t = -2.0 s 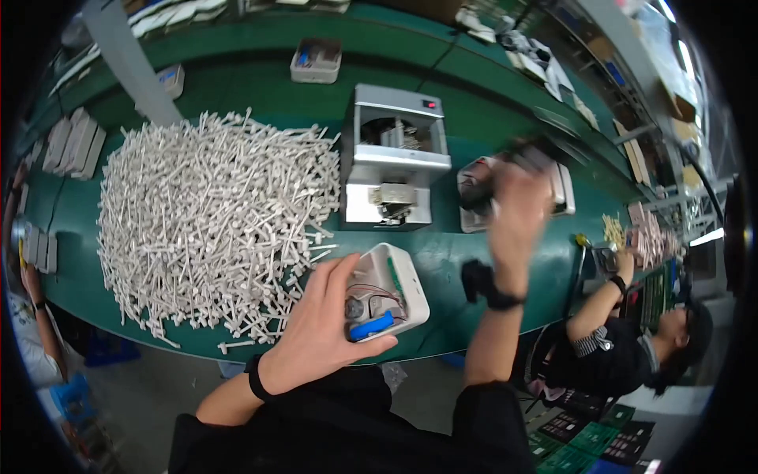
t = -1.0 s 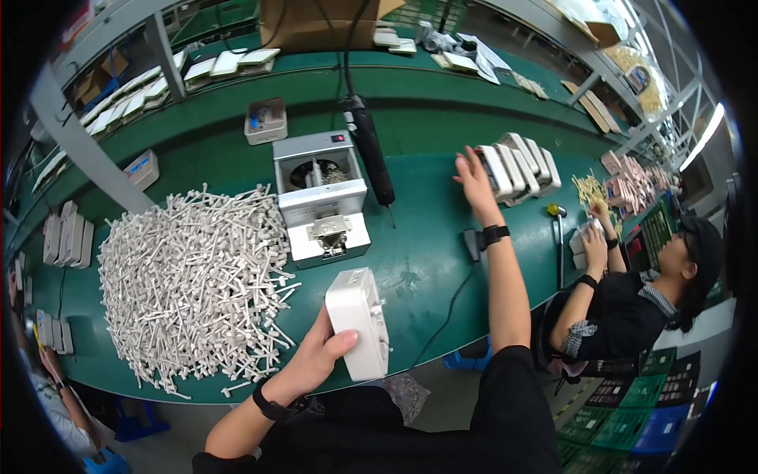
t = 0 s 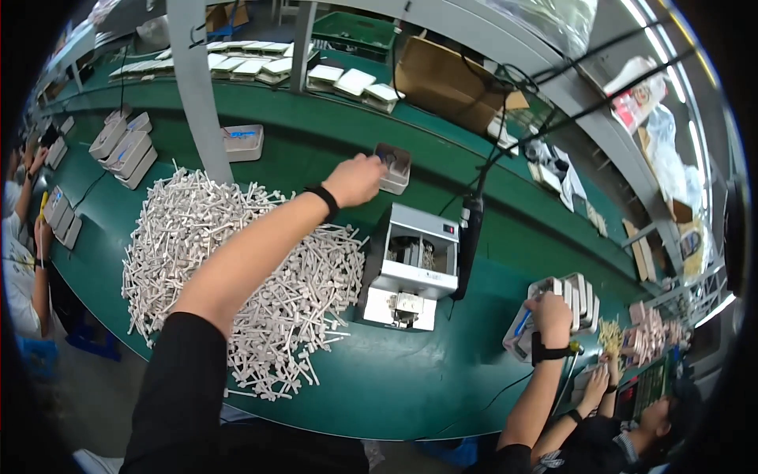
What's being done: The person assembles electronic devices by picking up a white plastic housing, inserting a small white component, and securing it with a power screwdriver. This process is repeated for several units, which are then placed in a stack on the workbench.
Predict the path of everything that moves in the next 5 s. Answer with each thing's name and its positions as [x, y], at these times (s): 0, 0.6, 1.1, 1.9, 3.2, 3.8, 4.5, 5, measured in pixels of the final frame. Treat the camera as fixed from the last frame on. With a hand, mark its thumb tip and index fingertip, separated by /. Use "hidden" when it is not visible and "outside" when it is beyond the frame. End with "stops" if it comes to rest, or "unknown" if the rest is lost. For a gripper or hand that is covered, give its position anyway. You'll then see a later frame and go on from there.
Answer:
white plastic housing: [391, 168] [330, 127] [322, 377] [275, 401] [327, 396] [326, 410] [329, 404] [387, 381]
black power screwdriver: [467, 246] [467, 246] [467, 246] [467, 246] [467, 246] [467, 246] [467, 246] [474, 260]
small white plastic arm: hidden hidden hidden hidden [355, 402] [332, 407] [349, 408] hidden
left hand: [377, 184]/[380, 173] [310, 99]/[332, 102] [279, 330]/[307, 329] [243, 404]/[303, 358] [307, 385]/[339, 369] [319, 401]/[345, 374] [341, 406]/[352, 363] [396, 407]/[403, 359]
right hand: [529, 300]/[543, 300] [361, 348]/[363, 345] [349, 350]/[349, 344] [338, 390]/[341, 361] [360, 402]/[357, 392] [333, 412]/[337, 403] [373, 394]/[387, 374] [475, 248]/[472, 239]

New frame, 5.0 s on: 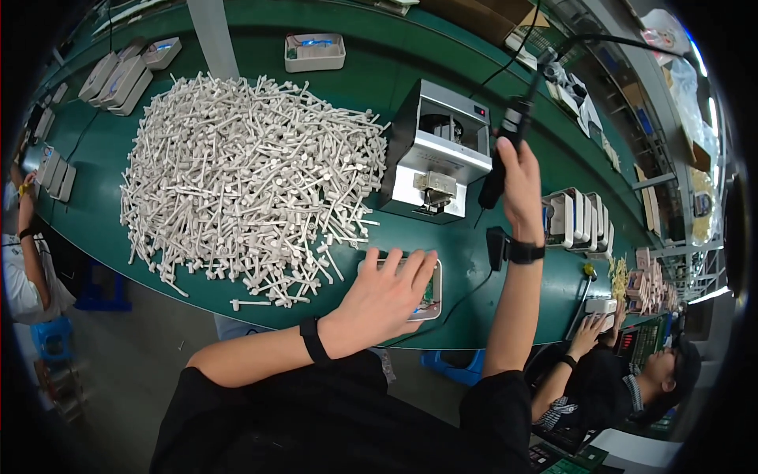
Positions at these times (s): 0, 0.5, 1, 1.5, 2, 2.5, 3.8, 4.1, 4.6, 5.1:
white plastic housing: [409, 286] [405, 282] [400, 285] [394, 277] [394, 274] [400, 252] [546, 217] stops
white plastic housing: [315, 51] [315, 51] [315, 51] [315, 51] [315, 51] [315, 51] [402, 43] outside [265, 295] [302, 284]
black power screwdriver: [503, 154] [528, 185] [524, 331] [502, 322] [494, 321] [514, 153] [502, 162] stops
left hand: [421, 313]/[430, 255] [409, 302]/[418, 240] [403, 304]/[420, 241] [399, 303]/[421, 239] [400, 302]/[422, 239] [430, 299]/[430, 211] [388, 63]/[367, 21] outside [217, 312]/[262, 264] [267, 295]/[314, 262]
right hand: [504, 141]/[498, 135] [510, 159]/[531, 141] [504, 352]/[544, 319] [462, 308]/[491, 292] [447, 310]/[479, 293] [519, 149]/[530, 132] [481, 243]/[486, 252] [364, 255]/[364, 240] [391, 237]/[389, 227] [358, 311]/[355, 296]

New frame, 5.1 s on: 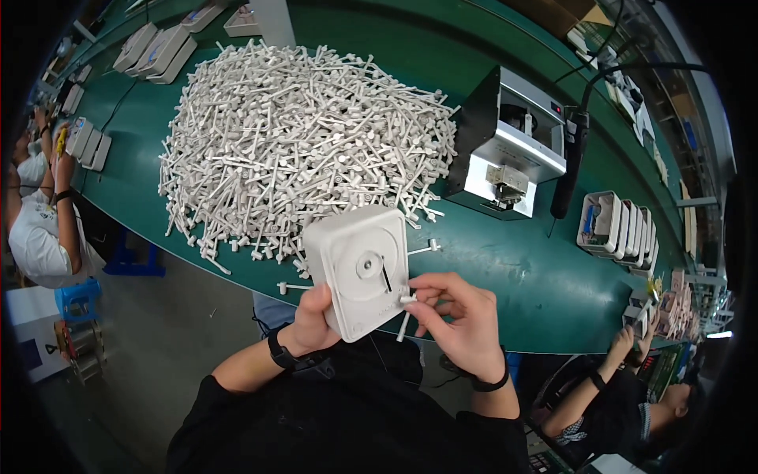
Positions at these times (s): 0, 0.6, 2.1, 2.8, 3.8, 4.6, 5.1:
white plastic housing: [358, 271] [384, 280] [463, 310] [451, 314] [458, 293] [582, 231] [582, 231]
black power screwdriver: [571, 164] [571, 164] [590, 325] [526, 307] [573, 147] [577, 137] [577, 137]
small white plastic arm: [406, 313] [411, 307] hidden hidden [478, 311] hidden hidden
left hand: [321, 283]/[371, 248] [361, 344]/[392, 258] [438, 338]/[462, 268] [438, 343]/[459, 260] [448, 312]/[464, 289] [431, 344]/[446, 320] [267, 260]/[219, 207]
right hand: [414, 305]/[414, 289] [419, 294]/[433, 298] [587, 352]/[610, 310] [521, 322]/[533, 300] [572, 138]/[587, 120] [596, 268]/[617, 258] [396, 317]/[395, 265]

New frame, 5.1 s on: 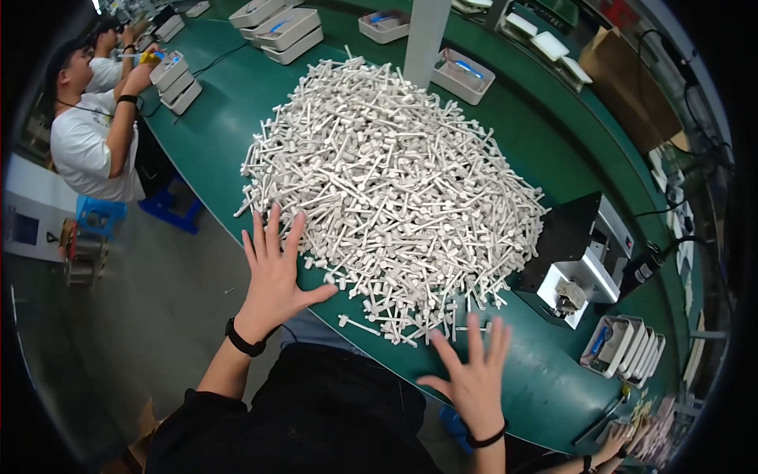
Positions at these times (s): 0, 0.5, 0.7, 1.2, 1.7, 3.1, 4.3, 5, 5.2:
white plastic housing: [462, 76] [462, 76] [462, 76] [462, 76] [462, 76] [462, 76] [504, 70] [476, 193] [459, 244]
small white plastic arm: hidden hidden hidden hidden hidden hidden [497, 367] [515, 362] [517, 365]
pile of white plastic arms: [394, 199] [393, 186] [388, 184] [396, 191] [396, 173] [383, 192] stops
left hand: [332, 285]/[307, 219] [307, 256]/[297, 193] [295, 251]/[293, 189] [369, 157]/[379, 116] [335, 101]/[333, 77] [326, 308]/[312, 227] [519, 93]/[521, 57] [417, 286]/[412, 246] [406, 321]/[405, 294]

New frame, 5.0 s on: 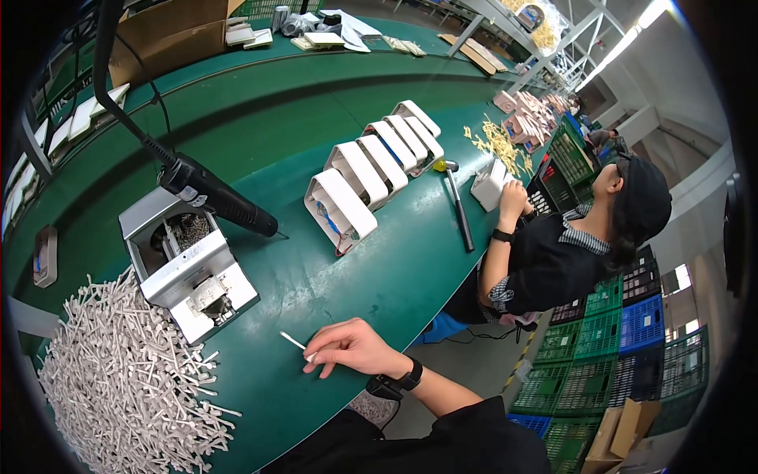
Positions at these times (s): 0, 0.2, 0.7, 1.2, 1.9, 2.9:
white plastic housing: [127, 342] [163, 382] [271, 458] [272, 453] [274, 448] [259, 437]
small white plastic arm: [296, 344] [301, 342] [319, 351] [321, 350] [321, 349] hidden
left hand: [167, 446]/[157, 408] [207, 452]/[204, 419] [254, 447]/[264, 418] [247, 436]/[267, 409] [236, 431]/[269, 405] [206, 432]/[254, 404]
right hand: [316, 357]/[304, 353] [318, 358]/[308, 353] [325, 349]/[313, 342] stops

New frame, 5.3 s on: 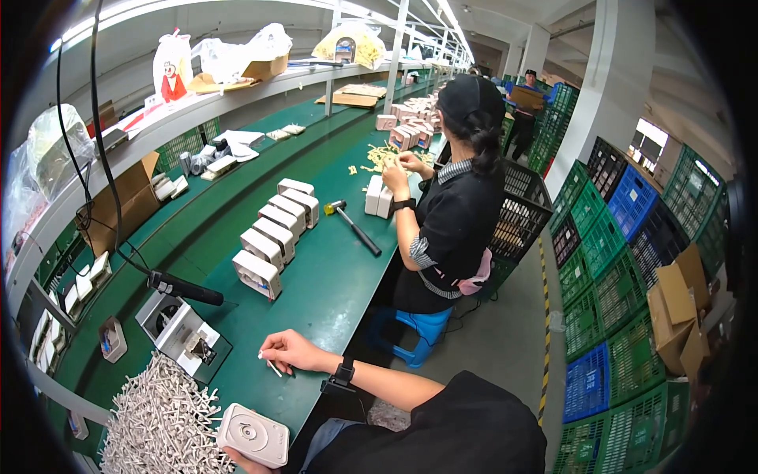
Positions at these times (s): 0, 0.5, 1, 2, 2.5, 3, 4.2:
white plastic housing: hidden hidden [262, 444] [229, 451] [218, 444] [251, 389] [247, 395]
black power screwdriver: [186, 288] [186, 288] [186, 288] [186, 288] [186, 288] [186, 288] [181, 370]
small white plastic arm: [270, 363] [275, 366] [278, 366] [270, 439] [251, 425] hidden hidden
right hand: [263, 353]/[263, 358] [267, 356]/[267, 360] [270, 356]/[269, 359] [257, 424]/[266, 427] [245, 416]/[259, 419] [189, 286]/[185, 260] [181, 361]/[179, 344]

